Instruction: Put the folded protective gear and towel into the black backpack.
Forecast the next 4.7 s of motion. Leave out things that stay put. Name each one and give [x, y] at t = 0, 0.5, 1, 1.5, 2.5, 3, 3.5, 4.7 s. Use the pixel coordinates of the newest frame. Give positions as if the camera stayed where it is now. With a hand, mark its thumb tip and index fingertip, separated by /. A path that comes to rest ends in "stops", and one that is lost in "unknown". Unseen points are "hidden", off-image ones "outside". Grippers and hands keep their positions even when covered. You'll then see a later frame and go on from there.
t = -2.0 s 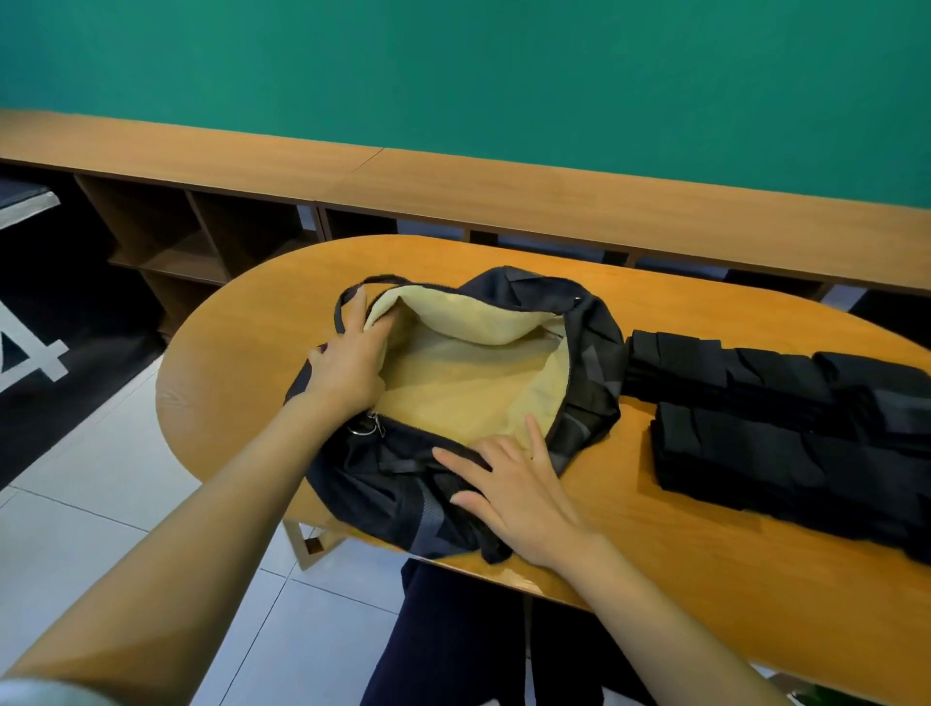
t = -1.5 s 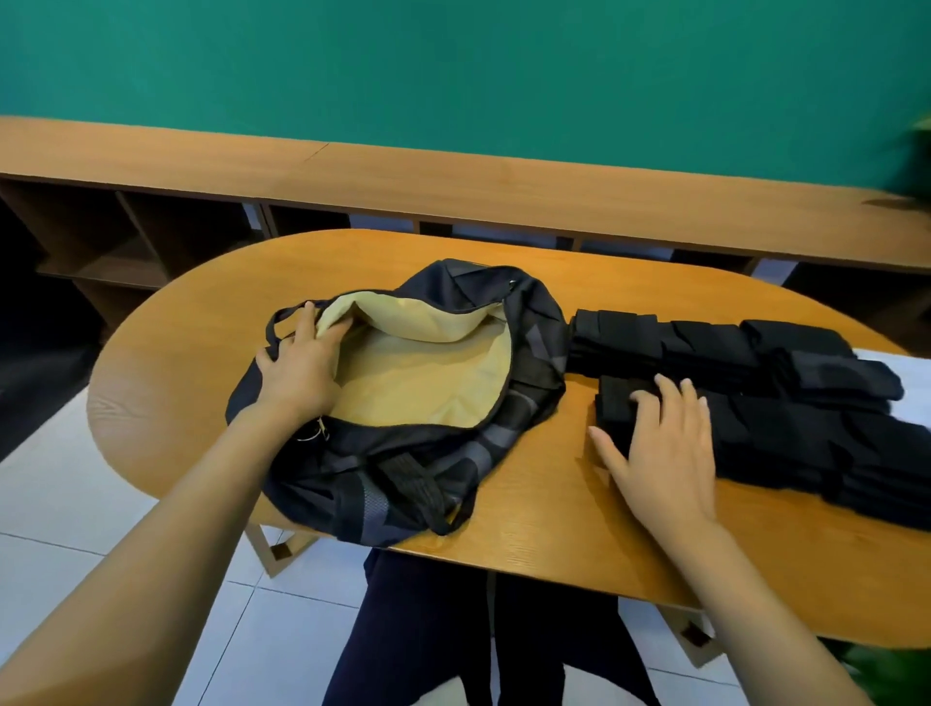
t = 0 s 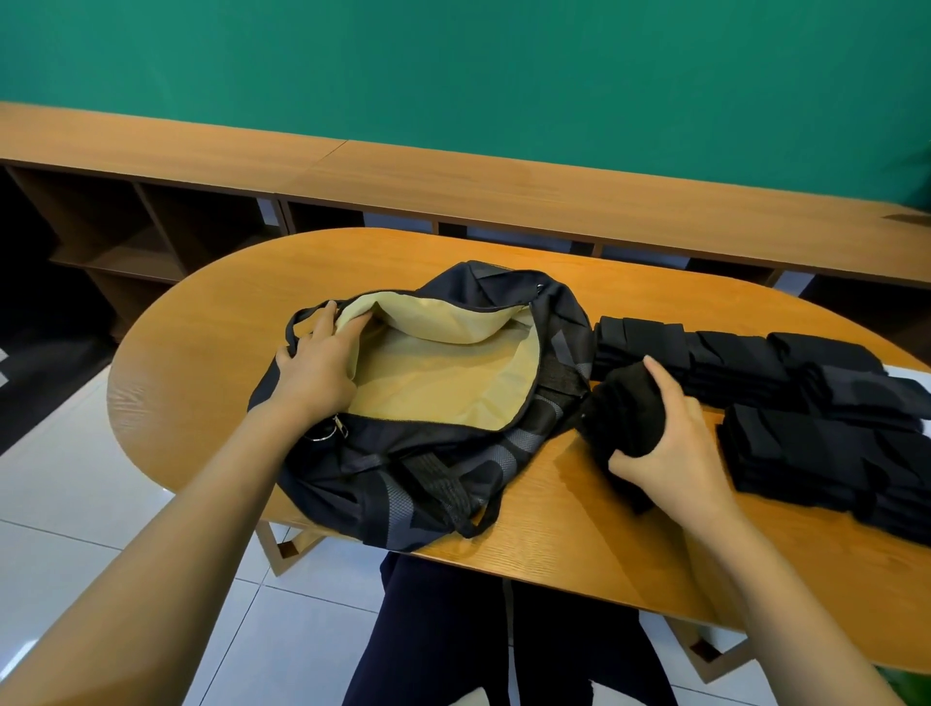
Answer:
black bag with yellow lining: [426, 400] [437, 404] [423, 394] [433, 399] [459, 396] [454, 383] [449, 382] [441, 389]
stack of folded black protective sleeves: [628, 425] [398, 330] [377, 356] [402, 370] [413, 370] [380, 367] [359, 354] [359, 354]
left hand: [330, 379]/[363, 307] [330, 373]/[358, 291] [341, 366]/[354, 293] [375, 310]/[400, 293] [347, 358]/[366, 289] [326, 343]/[378, 257] [344, 322]/[365, 279] [394, 366]/[387, 339]
right hand: [606, 454]/[647, 354] [384, 348]/[421, 268] [346, 372]/[379, 317] [451, 443]/[457, 401] [400, 355]/[445, 336] [370, 372]/[411, 346] [404, 378]/[402, 378] [457, 416]/[445, 403]

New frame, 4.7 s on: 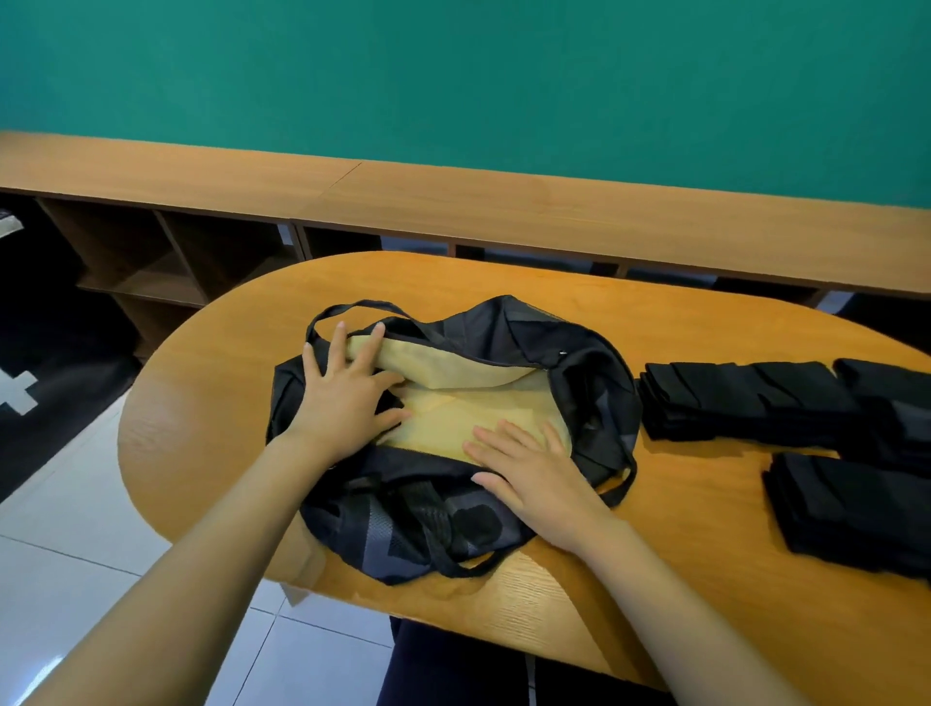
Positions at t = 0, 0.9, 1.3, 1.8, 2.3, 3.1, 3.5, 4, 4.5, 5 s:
black bag with yellow lining: [458, 434] [443, 431] [444, 431] [452, 431] [463, 437] [463, 419] [460, 416] [460, 419] [462, 434] [522, 445]
stack of folded black protective sleeves: [698, 399] [678, 438] [679, 440] [680, 422] [685, 341] [407, 360] [396, 360] [391, 355] hidden hidden
left hand: [408, 408]/[401, 377] [410, 412]/[406, 394] [408, 412]/[408, 394] [411, 392]/[413, 375] [401, 338]/[429, 335] [365, 300]/[406, 257] [363, 304]/[408, 256] [345, 303]/[408, 270] [466, 391]/[471, 310] [513, 397]/[519, 377]
right hand: [476, 470]/[462, 448] [635, 486]/[671, 406] [645, 485]/[671, 382] [664, 463]/[695, 378] [647, 372]/[712, 282] [395, 346]/[425, 318] [400, 358]/[423, 328] [388, 394]/[372, 368] [461, 437]/[461, 441] [527, 464]/[523, 453]

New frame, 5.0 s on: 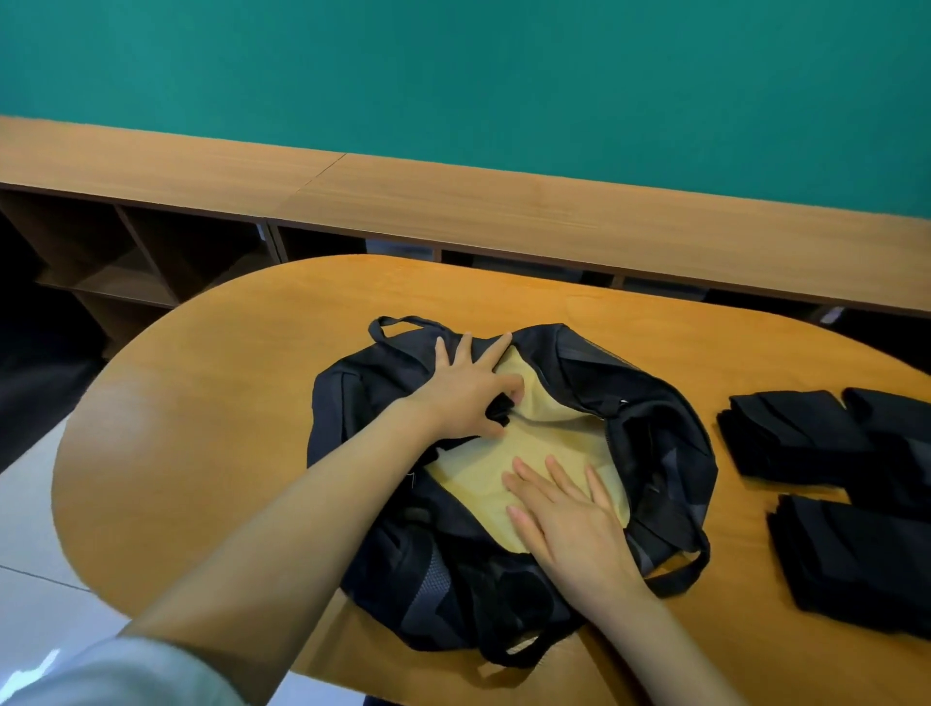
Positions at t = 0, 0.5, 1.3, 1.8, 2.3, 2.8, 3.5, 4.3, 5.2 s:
black bag with yellow lining: [509, 480] [570, 487] [567, 479] [563, 485] [564, 487] [573, 492] [578, 474] [565, 482] [554, 489]
stack of folded black protective sleeves: [851, 560] [851, 560] [851, 560] [774, 561] [771, 555] [864, 537] [580, 393] [615, 405] [601, 389]
left hand: [500, 426]/[507, 404] [542, 441]/[550, 400] [577, 470]/[582, 427] [568, 503]/[565, 468] [570, 507]/[569, 472] [582, 463]/[589, 429] [621, 258]/[621, 261] [640, 410]/[613, 345] [617, 403]/[605, 321]
right hand: [515, 506]/[510, 489] [583, 514]/[572, 496] [796, 540]/[814, 498] [782, 646]/[840, 554] [779, 638]/[850, 535] [883, 630]/outside [597, 424]/[618, 348] [670, 377]/[666, 368] [679, 403]/[673, 371]

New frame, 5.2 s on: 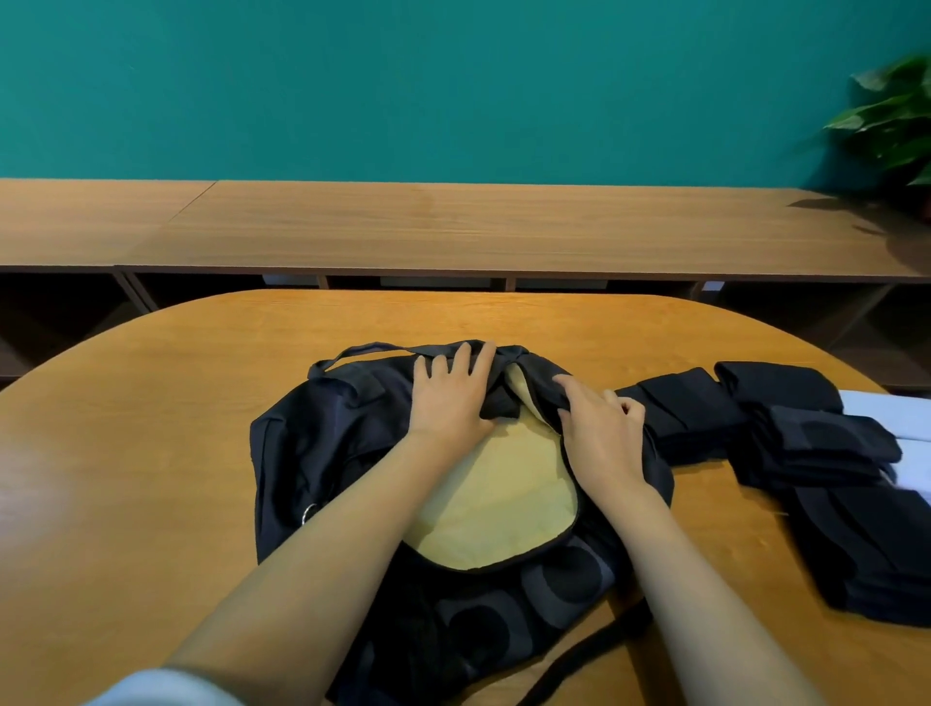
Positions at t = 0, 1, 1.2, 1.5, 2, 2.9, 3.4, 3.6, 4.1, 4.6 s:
black bag with yellow lining: [458, 517] [406, 512] [406, 514] [406, 514] [407, 518] [403, 541] [418, 512] [421, 507] [423, 515] [431, 517]
stack of folded black protective sleeves: [498, 400] [447, 410] stops
stack of folded black protective sleeves: [687, 415] [672, 421] [646, 444] [646, 465] [648, 458] [350, 516] [378, 565] [383, 564] [339, 641] outside
left hand: [511, 414]/[487, 332] [449, 428]/[444, 364] [449, 429]/[443, 364] [450, 432]/[444, 367] [443, 451]/[437, 384] [405, 644]/[408, 623] [439, 481]/[472, 463] [468, 490]/[464, 484] [432, 534]/[418, 537] [409, 554]/[394, 559]
right hand: [568, 404]/[559, 373] [627, 436]/[656, 405] [614, 473]/[648, 407] [604, 520]/[645, 431] [643, 496]/[660, 416] [378, 524]/[405, 417] [483, 555]/[485, 486] [484, 555]/[489, 497] [486, 559]/[490, 493] [504, 567]/[508, 493]

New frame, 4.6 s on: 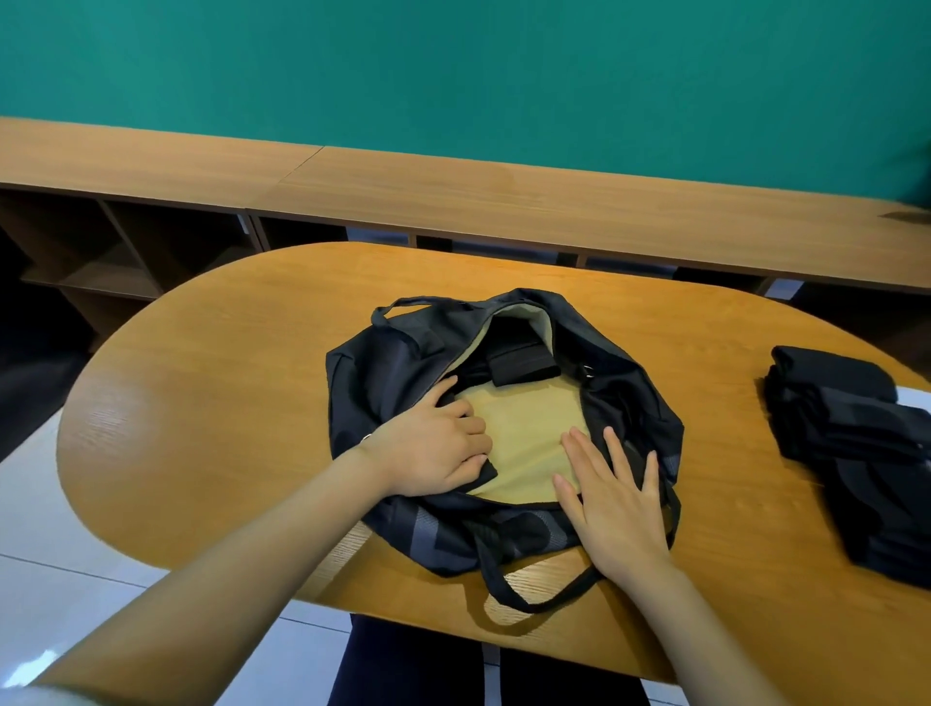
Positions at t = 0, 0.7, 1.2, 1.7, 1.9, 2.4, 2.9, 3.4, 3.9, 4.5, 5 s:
black bag with yellow lining: [502, 431] [632, 427] [657, 424] [634, 425] [632, 426] [616, 429] [613, 431] [607, 434] stops
stack of folded black protective sleeves: [458, 459] [657, 422] [657, 422] [603, 410] [586, 405] hidden hidden hidden hidden hidden [550, 420]
stack of folded black protective sleeves: [882, 515] [882, 515] [882, 515] [882, 515] [882, 515] [882, 515] [882, 515] [892, 523] [839, 568] [799, 606] [819, 601]
left hand: [484, 451]/[468, 459] [574, 429]/[583, 419] [549, 400]/[516, 413] [611, 435]/[584, 442] [580, 427]/[550, 435] [583, 433]/[546, 430] [575, 474]/[545, 461] [575, 470]/[551, 454] [576, 469]/[553, 451] [610, 473]/[588, 446] [869, 665]/[785, 561]
right hand: [561, 475]/[567, 427] [591, 484]/[590, 456] [588, 460]/[584, 459] [638, 492]/[621, 487] [632, 500]/[620, 493] [630, 502]/[617, 490] [638, 491]/[629, 453] [846, 540]/[908, 538] [864, 537]/[922, 533] [790, 555]/[827, 582] [820, 571]/[823, 596]

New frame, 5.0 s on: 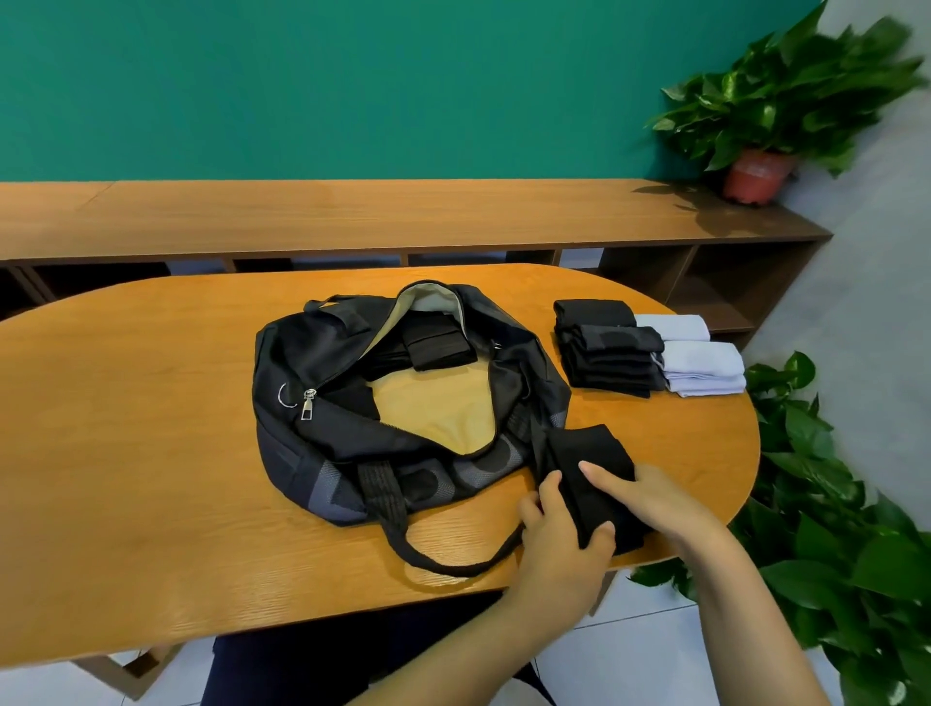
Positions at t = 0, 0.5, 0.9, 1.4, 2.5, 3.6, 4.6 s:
stack of folded black protective sleeves: [594, 486] [616, 444] [477, 340] [414, 375] [387, 409] stops
left hand: [606, 515]/[555, 461] [584, 486]/[570, 430] [453, 461]/[424, 470] [420, 378]/[416, 392] [417, 397]/[408, 408] [409, 355]/[439, 342] [416, 400]/[419, 409]
right hand: [576, 461]/[584, 479] [603, 433]/[640, 422] [474, 335]/[507, 320] [421, 372]/[443, 345] [461, 441]/[452, 423] [479, 272]/[469, 268] [447, 419]/[445, 410]

